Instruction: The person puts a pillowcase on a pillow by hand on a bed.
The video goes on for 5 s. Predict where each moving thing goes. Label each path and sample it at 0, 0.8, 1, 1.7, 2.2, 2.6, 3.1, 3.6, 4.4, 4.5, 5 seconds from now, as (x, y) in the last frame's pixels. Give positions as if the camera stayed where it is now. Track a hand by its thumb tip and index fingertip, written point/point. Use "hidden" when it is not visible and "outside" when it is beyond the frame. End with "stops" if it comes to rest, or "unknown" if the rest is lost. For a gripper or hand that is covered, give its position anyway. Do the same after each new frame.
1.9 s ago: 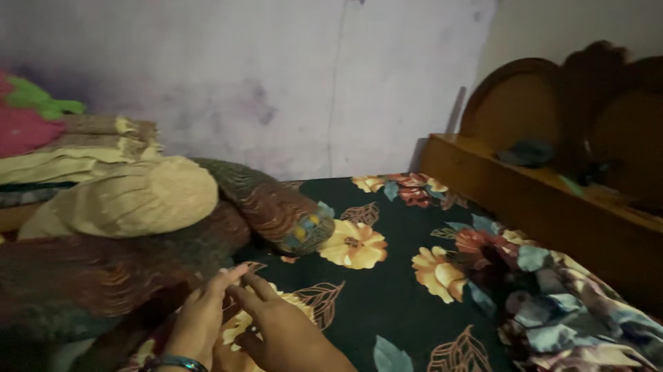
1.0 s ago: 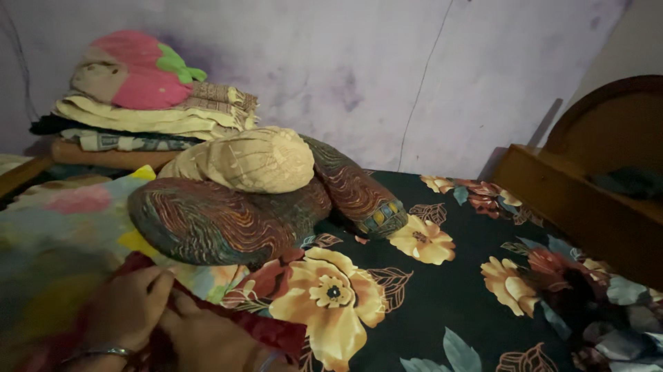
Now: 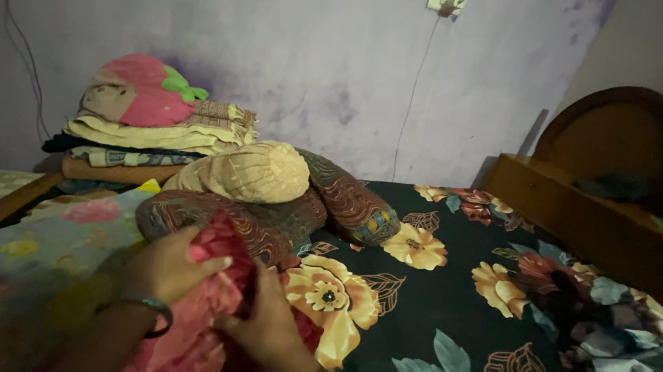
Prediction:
red and pink pillow: (207, 310) (327, 247) (366, 224) (439, 321) (436, 333) (426, 323) (490, 329) (504, 333) stops
left hand: (230, 261)/(214, 243) (394, 204)/(405, 168) (457, 215)/(474, 183) (459, 285)/(454, 285) (419, 324)/(416, 293) (386, 288)/(351, 270) (439, 273)/(420, 249) (463, 312)/(457, 285) (462, 297)/(460, 297) (459, 303)/(457, 299) (443, 294)/(439, 288)
right hand: (216, 325)/(260, 259) (352, 248)/(405, 255) (412, 237)/(423, 227) (476, 302)/(479, 290) (454, 320)/(465, 308) (463, 317)/(489, 312) (530, 292)/(571, 278) (467, 298)/(477, 271) (480, 299)/(472, 284) (489, 297)/(477, 275) (541, 298)/(527, 283)

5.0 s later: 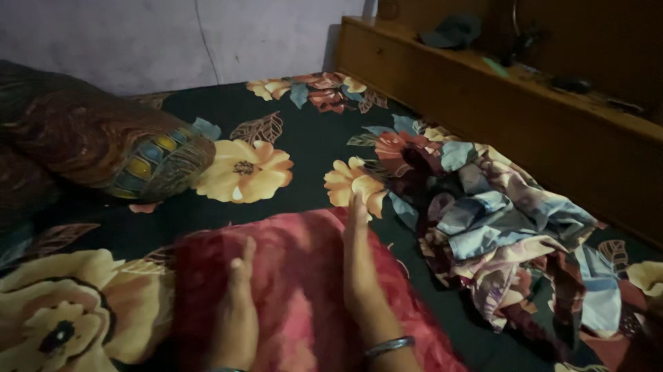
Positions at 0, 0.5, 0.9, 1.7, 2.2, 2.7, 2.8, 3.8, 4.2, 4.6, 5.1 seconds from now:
cream pillowcase with purple lines: (495, 274) (495, 274) (495, 274) (495, 274) (495, 274) (495, 274) (495, 274) (536, 234) (514, 263) (492, 244) (399, 195)
light blue and maroon patterned pillowcase: (497, 217) (497, 217) (497, 217) (497, 217) (497, 217) (497, 217) (497, 217) (550, 171) (547, 231) stops
left hand: (231, 254)/(248, 234) (217, 256)/(239, 241) (208, 259)/(238, 242) (242, 252)/(266, 233) (322, 232)/(337, 218) (396, 238)/(396, 234) (408, 231)/(410, 230) (494, 271)/(481, 265) (458, 257)/(444, 250) (450, 248)/(435, 214) (378, 198)/(369, 192)
right hand: (365, 211)/(358, 188) (314, 209)/(310, 175) (273, 222)/(272, 193) (293, 237)/(287, 213) (395, 217)/(365, 202) (424, 231)/(407, 239) (429, 224)/(417, 235) (617, 192)/(600, 183) (592, 229)/(571, 223) (536, 188)/(525, 174) (458, 185)/(447, 133)

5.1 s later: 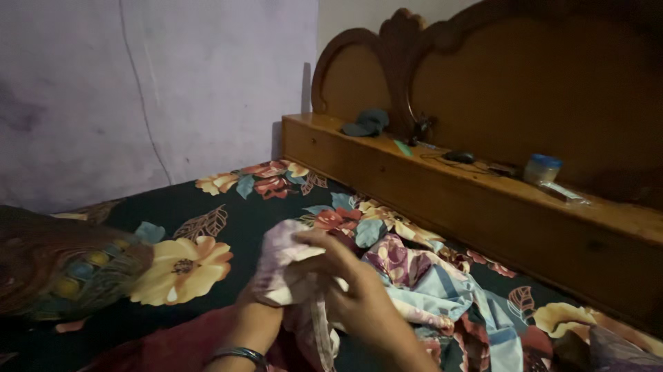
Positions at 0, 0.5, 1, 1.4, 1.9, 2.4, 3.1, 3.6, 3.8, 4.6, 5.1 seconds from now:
cream pillowcase with purple lines: (295, 284) (231, 282) (211, 337) (207, 333) (224, 340) (231, 331) outside outside outside outside outside
left hand: (294, 282)/(290, 276) (207, 236)/(212, 248) (228, 332)/(233, 313) (198, 308)/(193, 298) (228, 299)/(222, 286) outside/(196, 282) (71, 274)/(101, 243) (190, 347)/(200, 330) outside/(215, 362) outside/(216, 370) outside/(204, 360)
right hand: (315, 280)/(302, 240) (251, 357)/(250, 306) (250, 334)/(251, 308) (226, 347)/(235, 298) (212, 352)/(214, 320) (230, 315)/(223, 298) (246, 301)/(240, 317) (281, 311)/(277, 281) (259, 337)/(256, 310) (240, 359)/outside outside/(221, 343)

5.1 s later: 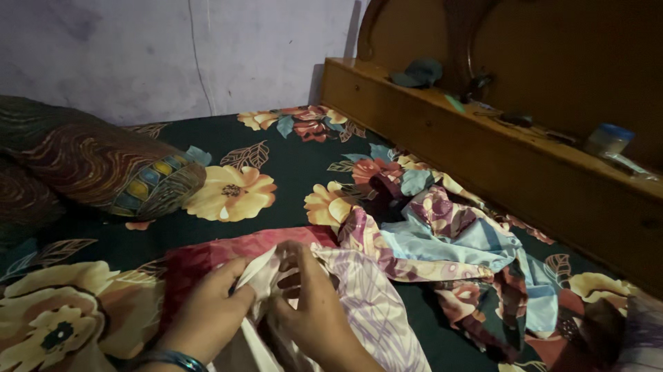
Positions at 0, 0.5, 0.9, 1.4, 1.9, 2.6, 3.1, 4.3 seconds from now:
cream pillowcase with purple lines: (321, 310) (301, 308) (289, 306) (286, 303) (294, 305) (289, 295) (287, 292) (289, 305)
left hand: (252, 286)/(258, 265) (278, 295)/(269, 270) (237, 282)/(241, 259) (251, 291)/(252, 267) (280, 286)/(296, 286) (281, 283)/(279, 256) (228, 282)/(223, 261) (262, 297)/(256, 274)
right hand: (277, 297)/(281, 247) (308, 276)/(313, 262) (269, 300)/(280, 270) (287, 274)/(281, 267) (299, 263)/(301, 251) (280, 259)/(289, 252) (326, 232)/(321, 228) (290, 280)/(281, 264)

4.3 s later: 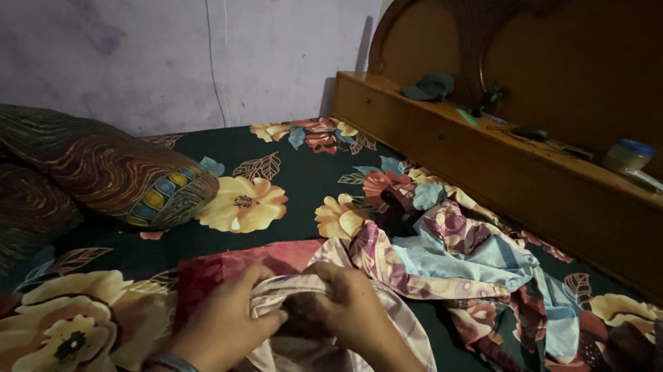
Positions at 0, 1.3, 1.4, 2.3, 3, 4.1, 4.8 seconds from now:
cream pillowcase with purple lines: (306, 320) (301, 317) (301, 317) (301, 309) (307, 246) (283, 266) (264, 248)
left hand: (278, 311)/(271, 287) (275, 298)/(278, 290) (275, 299)/(268, 290) (256, 241)/(281, 253) (229, 236)/(241, 242) (256, 320)/(253, 270) (272, 263)/(264, 229)
right hand: (307, 295)/(298, 277) (302, 287)/(298, 269) (304, 286)/(299, 269) (284, 305)/(282, 269) (332, 179)/(314, 156) (311, 287)/(328, 229) (287, 274)/(279, 259)

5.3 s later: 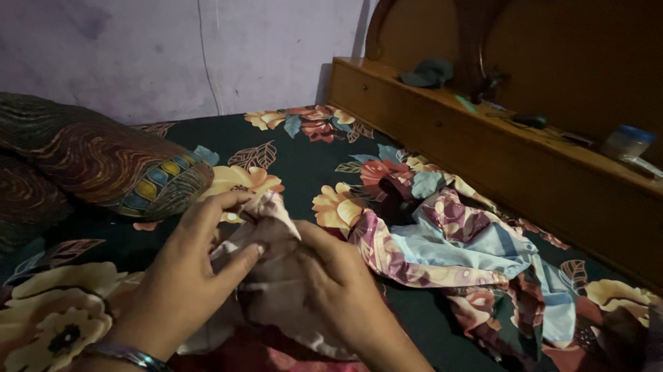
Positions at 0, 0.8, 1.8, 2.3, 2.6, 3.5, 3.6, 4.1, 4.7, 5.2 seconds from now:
cream pillowcase with purple lines: (271, 284) (290, 310) (283, 303) (278, 303) (280, 299) (287, 288) (288, 288) (283, 288) (290, 299) (302, 281)
left hand: (258, 248)/(247, 193) (277, 265)/(285, 258) (267, 282)/(255, 244) (273, 278)/(269, 245) (253, 281)/(251, 241) (264, 275)/(257, 226) (262, 263)/(258, 221) (235, 229)/(235, 230) (268, 290)/(253, 245) (206, 273)/(202, 254)
right hand: (298, 251)/(281, 233) (307, 272)/(298, 227) (294, 268)/(290, 236) (289, 273)/(282, 248) (293, 264)/(287, 236) (320, 233)/(284, 239) (326, 230)/(291, 235) (350, 229)/(332, 243) (302, 257)/(298, 248) (369, 208)/(363, 199)

